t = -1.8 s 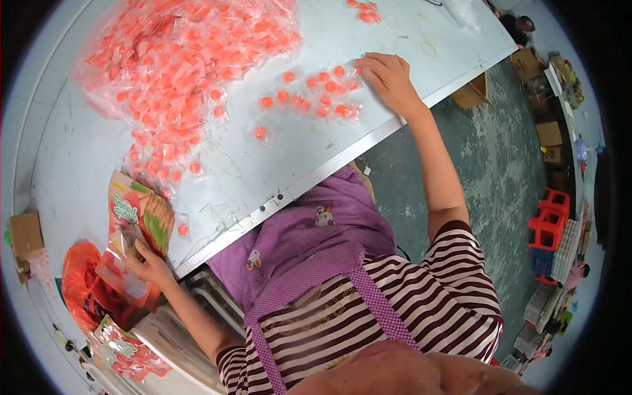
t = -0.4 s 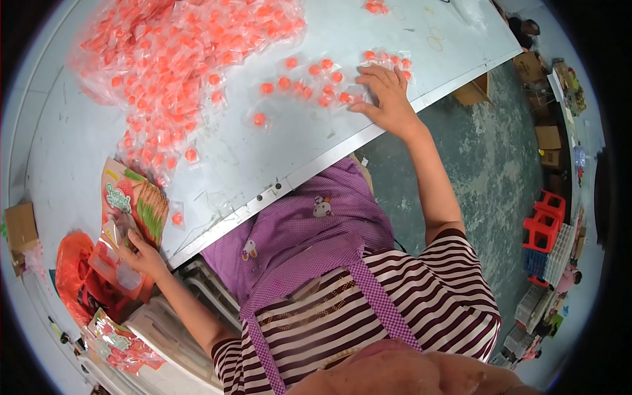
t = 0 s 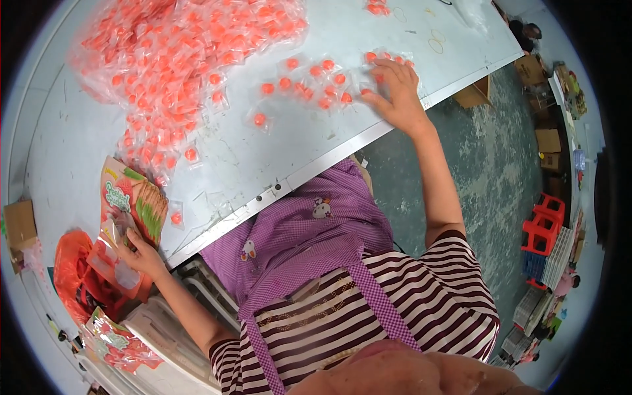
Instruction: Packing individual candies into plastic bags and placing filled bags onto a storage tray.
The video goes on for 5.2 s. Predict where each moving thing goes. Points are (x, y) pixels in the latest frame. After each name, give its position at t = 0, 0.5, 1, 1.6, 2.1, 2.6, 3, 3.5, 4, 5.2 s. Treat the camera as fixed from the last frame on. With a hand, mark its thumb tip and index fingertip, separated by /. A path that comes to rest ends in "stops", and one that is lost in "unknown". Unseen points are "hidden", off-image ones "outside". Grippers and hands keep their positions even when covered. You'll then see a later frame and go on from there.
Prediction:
handful of wrapped red candies: (310, 82) (310, 82) (308, 85) (308, 82) (322, 75) (326, 77) (326, 77) (326, 77) (327, 75) (331, 85)
right hand: (364, 96)/(368, 76) (344, 101)/(342, 82) (328, 82)/(320, 72) (305, 89)/(300, 77) (296, 82)/(294, 67) (239, 130)/(230, 98) (239, 130)/(231, 98) (264, 95)/(259, 78) (308, 95)/(303, 60) (309, 90)/(324, 92)

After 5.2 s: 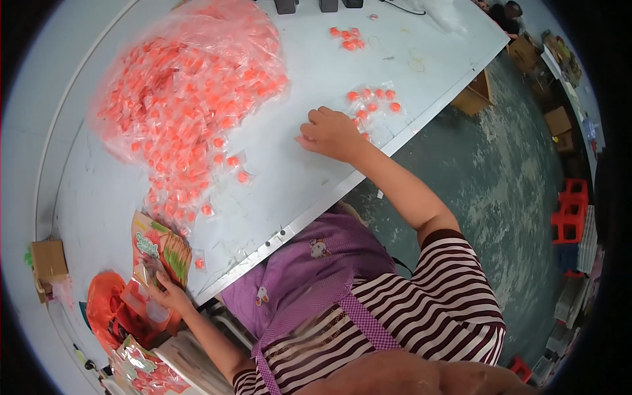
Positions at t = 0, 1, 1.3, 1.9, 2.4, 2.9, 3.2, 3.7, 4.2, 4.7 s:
orange printed candy pouch: (148, 296) (150, 297) (145, 289) (138, 287) (137, 286) (283, 233) (276, 208) (269, 206) (271, 200) (295, 223)
handful of wrapped red candies: (318, 133) (317, 134) (318, 132) (318, 130) (313, 130) (319, 126) (327, 121) (307, 172) (320, 174) hidden
left hand: (156, 274)/(149, 273) (155, 273)/(144, 269) (154, 270)/(146, 269) (148, 280)/(143, 274) (152, 292)/(125, 261) (302, 262)/(286, 248) (305, 224)/(290, 213) (306, 196)/(293, 186) (305, 189)/(298, 182) (294, 201)/(287, 199)
right hand: (303, 139)/(317, 138) (299, 143)/(310, 141) (297, 141)/(309, 138) (295, 138)/(305, 135) (289, 139)/(298, 136) (299, 131)/(308, 127) (305, 112)/(304, 115) (311, 143)/(300, 147) (308, 172)/(308, 168) (303, 243)/(305, 205)

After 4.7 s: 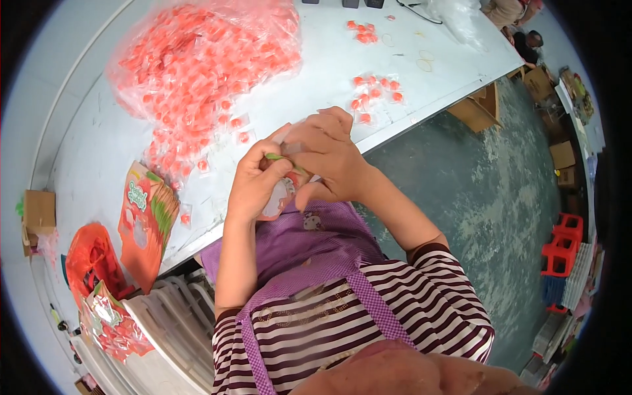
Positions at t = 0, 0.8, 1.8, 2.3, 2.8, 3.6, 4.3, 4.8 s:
orange printed candy pouch: (286, 183) (298, 179) (311, 138) (308, 139) (305, 144) (285, 185) (291, 253) (284, 244)
handful of wrapped red candies: (374, 94) (374, 94) (386, 81) (345, 76) (317, 91) hidden hidden hidden
left hand: (288, 164)/(282, 161) (273, 166)/(269, 168) (315, 129)/(313, 125) (324, 130)/(322, 123) (303, 116)/(301, 110) (290, 184)/(286, 181) (293, 307)/(281, 224) (290, 266)/(259, 220)
right hand: (291, 199)/(298, 164) (361, 124)/(362, 91) (375, 62)/(374, 70) (368, 50)/(343, 60) (335, 71)/(316, 80) (321, 206)/(307, 178) (324, 263)/(309, 260) (287, 250)/(285, 240)

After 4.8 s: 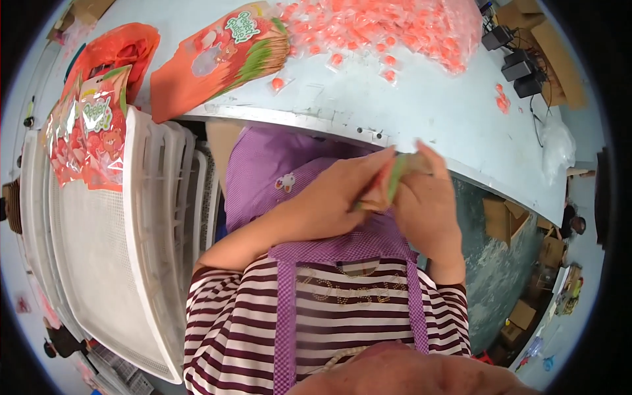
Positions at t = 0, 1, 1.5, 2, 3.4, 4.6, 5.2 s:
orange printed candy pouch: (387, 186) (329, 146) (303, 162) (277, 160) (224, 194) (247, 206) (254, 185)
left hand: (365, 208)/(387, 148) (303, 168)/(301, 128) (288, 177)/(299, 145) (251, 182)/(251, 159) (213, 212)/(203, 203) (247, 212)/(233, 201) (255, 225)/(245, 198)
right hand: (387, 192)/(394, 183) (361, 130)/(364, 118) (336, 189)/(327, 147) (290, 160)/(282, 143) (241, 150)/(243, 150) (282, 179)/(259, 180) (288, 132)/(269, 119)

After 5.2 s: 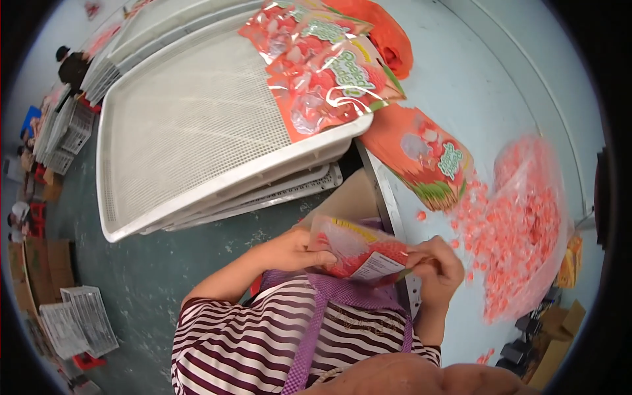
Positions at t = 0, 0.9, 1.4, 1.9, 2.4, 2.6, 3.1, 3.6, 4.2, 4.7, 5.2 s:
orange printed candy pouch: (360, 252) (276, 13) (271, 15) stops
left hand: (325, 264)/(338, 243) (275, 36)/(258, 16) (271, 39)/(248, 16) (272, 39)/(244, 16) (273, 44)/(248, 15) (267, 37)/(239, 9) (259, 36)/(232, 7) (283, 122)/(277, 46) (336, 252)/(342, 238) (331, 250)/(341, 239) (408, 180)/(418, 152)
right hand: (415, 263)/(419, 248) (395, 239)/(400, 225) (394, 238)/(402, 224) (394, 239)/(403, 225) (397, 240)/(404, 229) (397, 240)/(404, 229) (397, 239)/(404, 228) (400, 238)/(405, 227) (400, 238)/(406, 227) (414, 267)/(427, 257) (428, 305)/(444, 298)

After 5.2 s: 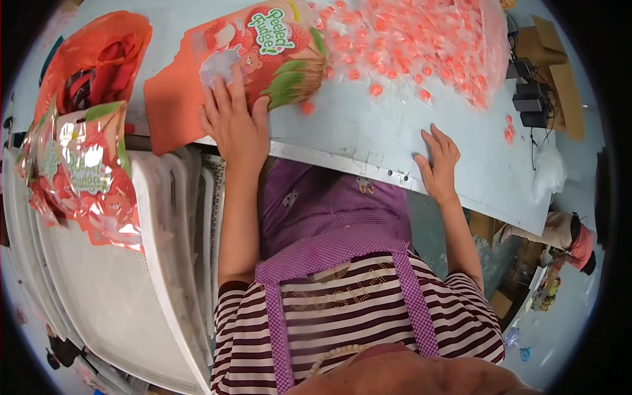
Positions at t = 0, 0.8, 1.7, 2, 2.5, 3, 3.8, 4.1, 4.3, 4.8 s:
red plastic stool: hidden hidden (320, 245) (320, 245) (332, 295) (338, 322) (337, 317) (332, 310) (329, 305) (328, 306)
single wrapped red candy: hidden hidden hidden hidden hidden (333, 157) (333, 157) (333, 157) (336, 144) hidden
left hand: (261, 101)/(234, 72) (254, 110)/(218, 85) (271, 99)/(219, 74) (294, 127)/(238, 85) (308, 324)/(277, 331) (347, 320)/(327, 325) (349, 308)/(332, 319) (347, 318)/(333, 327) (348, 323)/(333, 333) (351, 325)/(335, 335)
right hand: (416, 156)/(424, 134) (414, 174)/(419, 145) (421, 159)/(420, 137) (420, 155)/(423, 135) (409, 157)/(412, 136) (408, 150)/(410, 127) (395, 206)/(390, 202) (345, 159)/(343, 149) (340, 147)/(338, 139) (328, 199)/(322, 198)

